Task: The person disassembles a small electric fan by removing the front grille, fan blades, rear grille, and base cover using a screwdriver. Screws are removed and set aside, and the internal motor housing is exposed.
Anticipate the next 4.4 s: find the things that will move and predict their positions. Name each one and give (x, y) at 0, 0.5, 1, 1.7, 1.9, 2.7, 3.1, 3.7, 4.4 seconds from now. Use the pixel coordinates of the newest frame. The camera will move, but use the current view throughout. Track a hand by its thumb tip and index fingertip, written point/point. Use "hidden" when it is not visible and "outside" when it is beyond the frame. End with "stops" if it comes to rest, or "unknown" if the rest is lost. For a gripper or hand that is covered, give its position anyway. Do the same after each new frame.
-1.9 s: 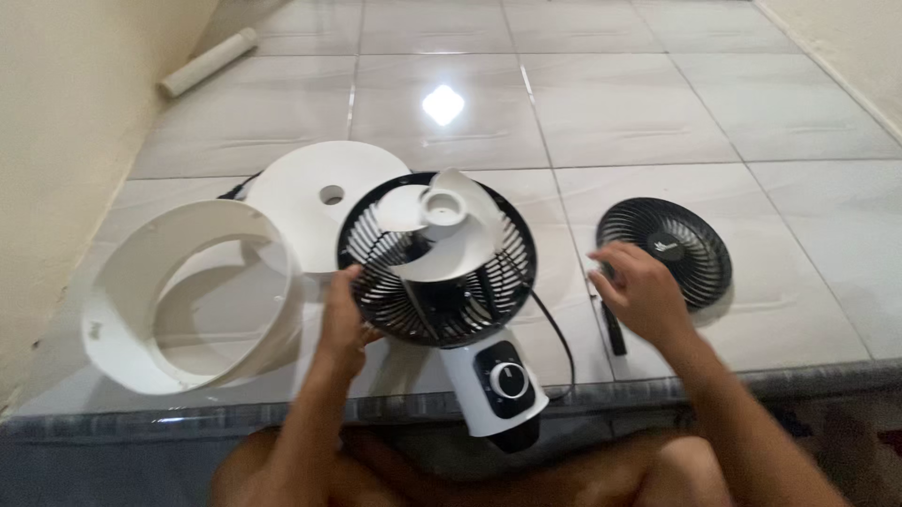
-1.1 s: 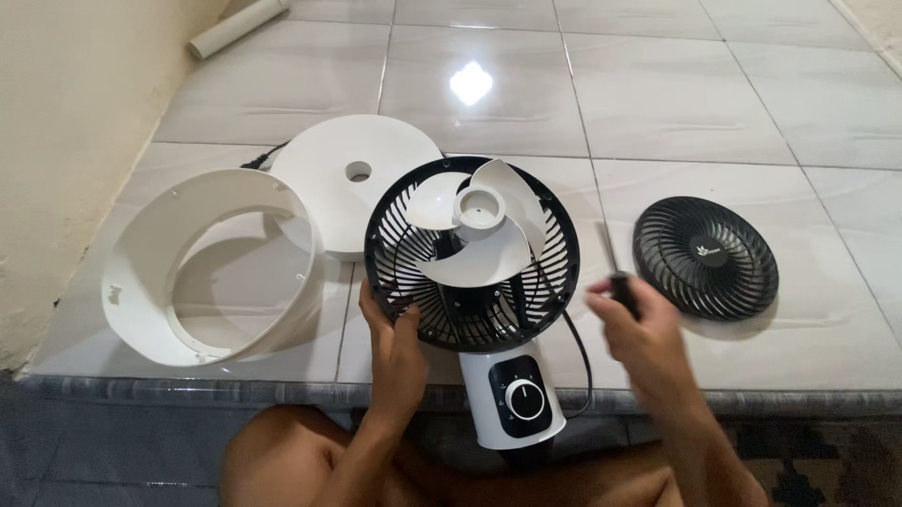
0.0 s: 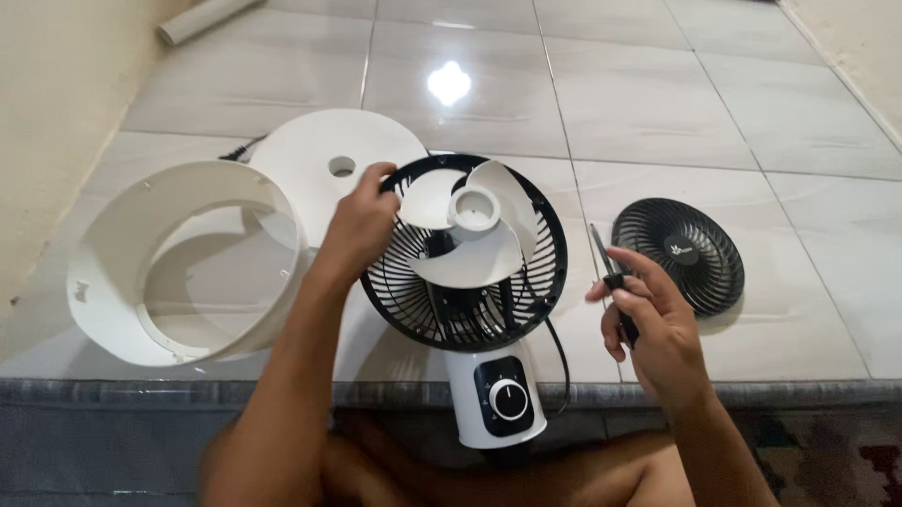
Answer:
black-handled screwdriver: (616, 284) (613, 355) hidden hidden hidden (606, 309) (601, 315) hidden hidden
left hand: (386, 200)/(386, 174) (386, 214)/(406, 162) (383, 213)/(407, 163) (389, 204)/(409, 156) (392, 204)/(411, 154) (407, 203)/(427, 157) (400, 206)/(425, 156) (401, 200)/(426, 153) (397, 201)/(415, 159)
right hand: (621, 294)/(611, 251) (601, 319)/(578, 305) (566, 465)/(563, 454) (508, 444)/(513, 445) (588, 466)/(568, 451) (575, 317)/(547, 303) (575, 326)/(547, 312) (578, 303)/(547, 303) (537, 335)/(498, 316)

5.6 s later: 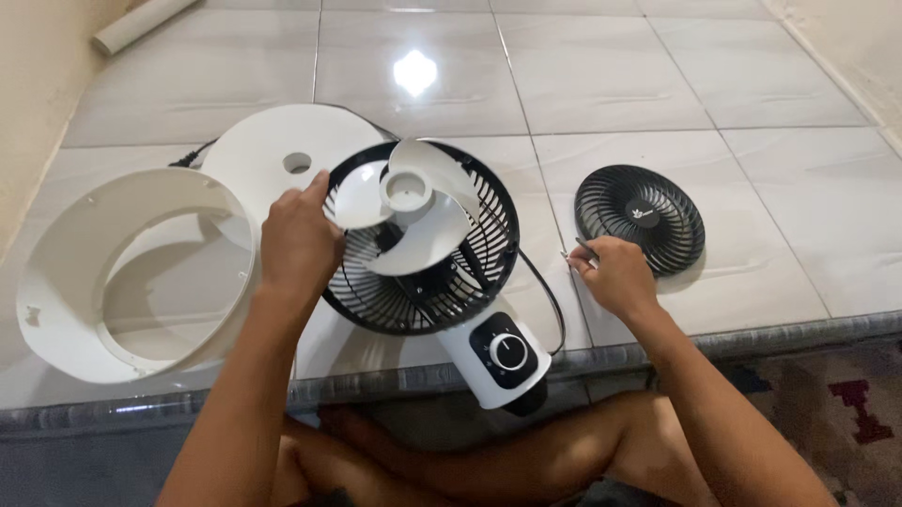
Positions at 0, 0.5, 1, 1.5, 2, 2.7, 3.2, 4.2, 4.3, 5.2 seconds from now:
black and white electric fan body: (434, 261) (447, 269) (457, 260) (462, 248) (463, 241) (463, 239) (464, 234) (465, 226) (464, 228) (455, 222)
black-handled screwdriver: (589, 251) hidden hidden hidden (555, 288) hidden hidden (522, 341) (531, 342) hidden
round control knob: (509, 351) (549, 355) (586, 295) (593, 288) (602, 263) (598, 261) (595, 256) (589, 245) (587, 245) (581, 247)
left hand: (317, 218)/(323, 169) (325, 244)/(323, 198) (346, 254)/(330, 233) (490, 337)/(478, 331) (505, 327)/(490, 326) (510, 323)/(493, 322) (500, 315)/(493, 320) (503, 302)/(482, 305) stops
right hand: (574, 259)/(579, 257) (530, 375)/(547, 313) (564, 332)/(567, 267) (568, 322)/(572, 255) (555, 301)/(540, 279) (550, 305)/(524, 287) (563, 295)/(549, 301) (506, 341)/(510, 327) (510, 344)/(512, 329) (531, 412)/(539, 410)

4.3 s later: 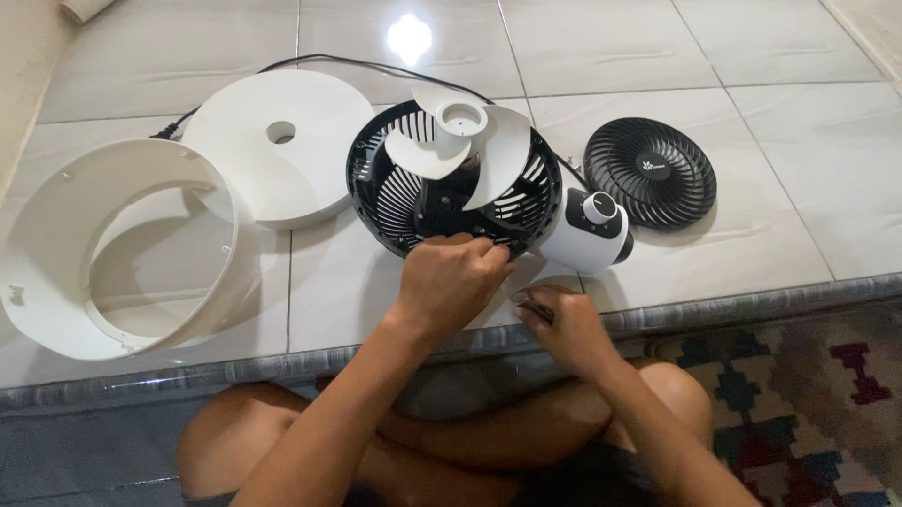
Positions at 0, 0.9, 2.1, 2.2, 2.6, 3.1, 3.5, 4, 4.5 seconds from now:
black and white electric fan body: (469, 192) (461, 186) (451, 185) (459, 187) (475, 177) (486, 188) (494, 197) (458, 188) (465, 188)
black-handled screwdriver: (538, 310) hidden hidden hidden hidden (597, 170) (604, 180) (620, 202) hidden
round control knob: (599, 207) (593, 208) (583, 209) (587, 214) (601, 207) (613, 216) (624, 222) (584, 184) (592, 186)
left hand: (511, 269)/(489, 272) (511, 272)/(487, 276) (503, 263)/(474, 263) (505, 271)/(478, 275) (506, 266)/(486, 263) (475, 283)/(467, 252) (436, 280)/(440, 269) (422, 281)/(412, 225) (422, 286)/(414, 272)
right hand: (517, 313)/(518, 298) (535, 382)/(542, 380) (519, 436)/(538, 428) (515, 432)/(532, 427) (523, 389)/(528, 391) (584, 190)/(591, 188) (603, 164)/(616, 169) (585, 210)/(576, 198) (454, 268)/(424, 256)

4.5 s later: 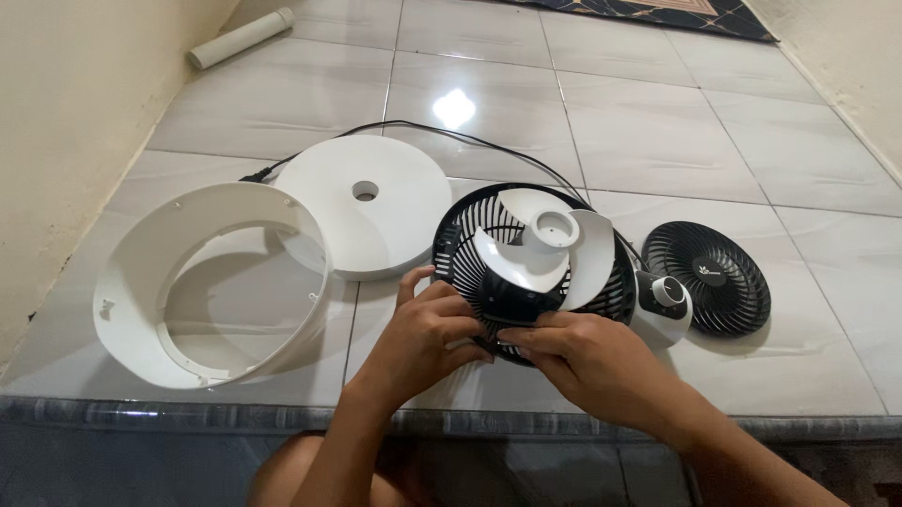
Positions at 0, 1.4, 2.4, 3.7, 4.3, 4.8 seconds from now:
black and white electric fan body: (543, 275) (539, 274) (539, 272) (546, 300) (537, 307) (497, 289)
round control knob: (669, 290) (657, 286) (663, 282) (672, 309) (667, 324) (632, 307)
left hand: (491, 362)/(485, 347) (490, 356)/(483, 342) (495, 360)/(492, 343) (461, 318)/(441, 286) (446, 322)/(447, 293) (412, 307)/(412, 292)
right hand: (530, 350)/(498, 333) (476, 466)/(486, 432) (564, 470)/(556, 465) (640, 256)/(639, 253) (637, 242)/(636, 240) (663, 302)/(670, 312)

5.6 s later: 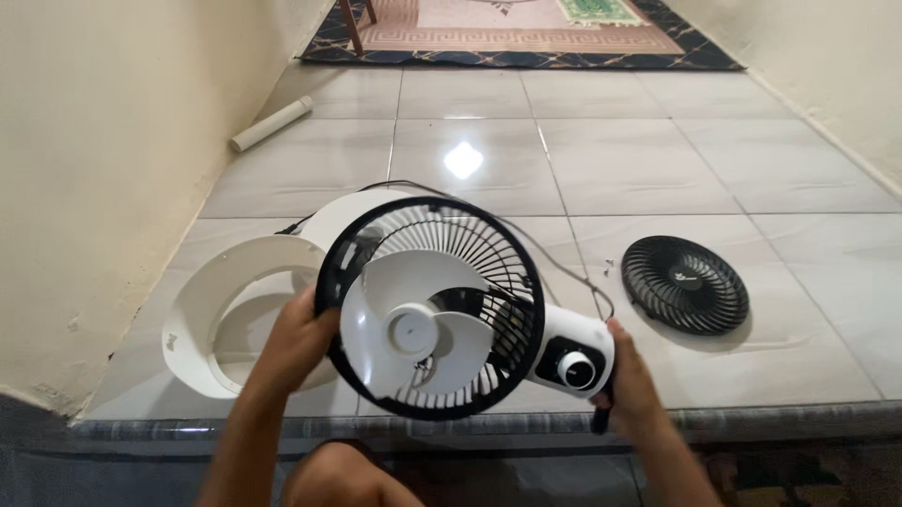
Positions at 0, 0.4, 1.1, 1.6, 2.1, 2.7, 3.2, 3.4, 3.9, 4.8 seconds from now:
black and white electric fan body: (445, 317) (457, 296) (503, 262) (537, 274) (527, 278) (492, 275) (473, 277) (465, 277) (466, 266) (559, 238)
black-handled screwdriver: (602, 411) (564, 425) (615, 403) (651, 398) (669, 379) (642, 346) hidden hidden hidden (529, 332)
round control knob: (576, 370) (530, 394) hidden hidden hidden hidden hidden hidden hidden hidden
left hand: (345, 307)/(350, 302) (359, 240)/(368, 209) (445, 184)/(465, 142) (528, 249)/(485, 221) (553, 286)/(484, 208) (493, 277)/(433, 212) (428, 281)/(395, 214) (422, 275)/(396, 210) (385, 250)/(384, 195) (468, 316)/(445, 246)
right hand: (614, 323)/(585, 350) (571, 354)/(548, 375) (567, 370)/(591, 360) (583, 360)/(630, 331) (605, 349)/(638, 308) (589, 328)/(609, 296) (510, 338)/(511, 331) (501, 341)/(505, 330) (498, 347)/(513, 319) (532, 277)/(521, 269)

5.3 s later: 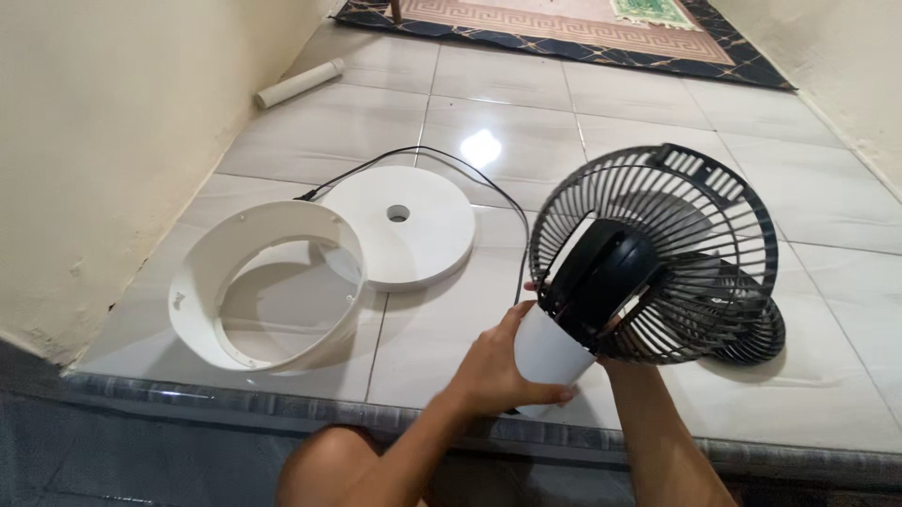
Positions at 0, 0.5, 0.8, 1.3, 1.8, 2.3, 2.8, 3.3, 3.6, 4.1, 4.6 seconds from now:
black and white electric fan body: (634, 268) (567, 228) (523, 211) (500, 202) (529, 219) (488, 219) (466, 221) (456, 221) (462, 224) (479, 241) (494, 252)
black-handled screwdriver: (592, 357) (620, 372) (568, 411) (553, 416) (604, 403) (605, 408) (619, 415) (659, 429) (664, 322) stops
round control knob: hidden hidden (554, 325) (558, 325) (562, 362) (560, 370) (575, 371) (626, 384) (651, 320) stops
left hand: (568, 400)/(533, 302) (549, 358)/(515, 293) (517, 341)/(498, 288) (497, 331)/(497, 298) (495, 357)/(506, 293) (502, 373)/(515, 332) (478, 363)/(510, 321) (481, 369)/(523, 316) (464, 370)/(523, 329) (459, 385)/(504, 356) (443, 381)/(478, 355)
right hand: (595, 291)/(564, 267) (592, 339)/(575, 334) (547, 370)/(541, 344) (508, 394)/(550, 348) (568, 382)/(577, 338) (547, 384)/(566, 351) (570, 387)/(578, 358) (646, 392)/(606, 364) (644, 326)/(663, 318) (649, 327)/(667, 311) (645, 326)/(665, 308)

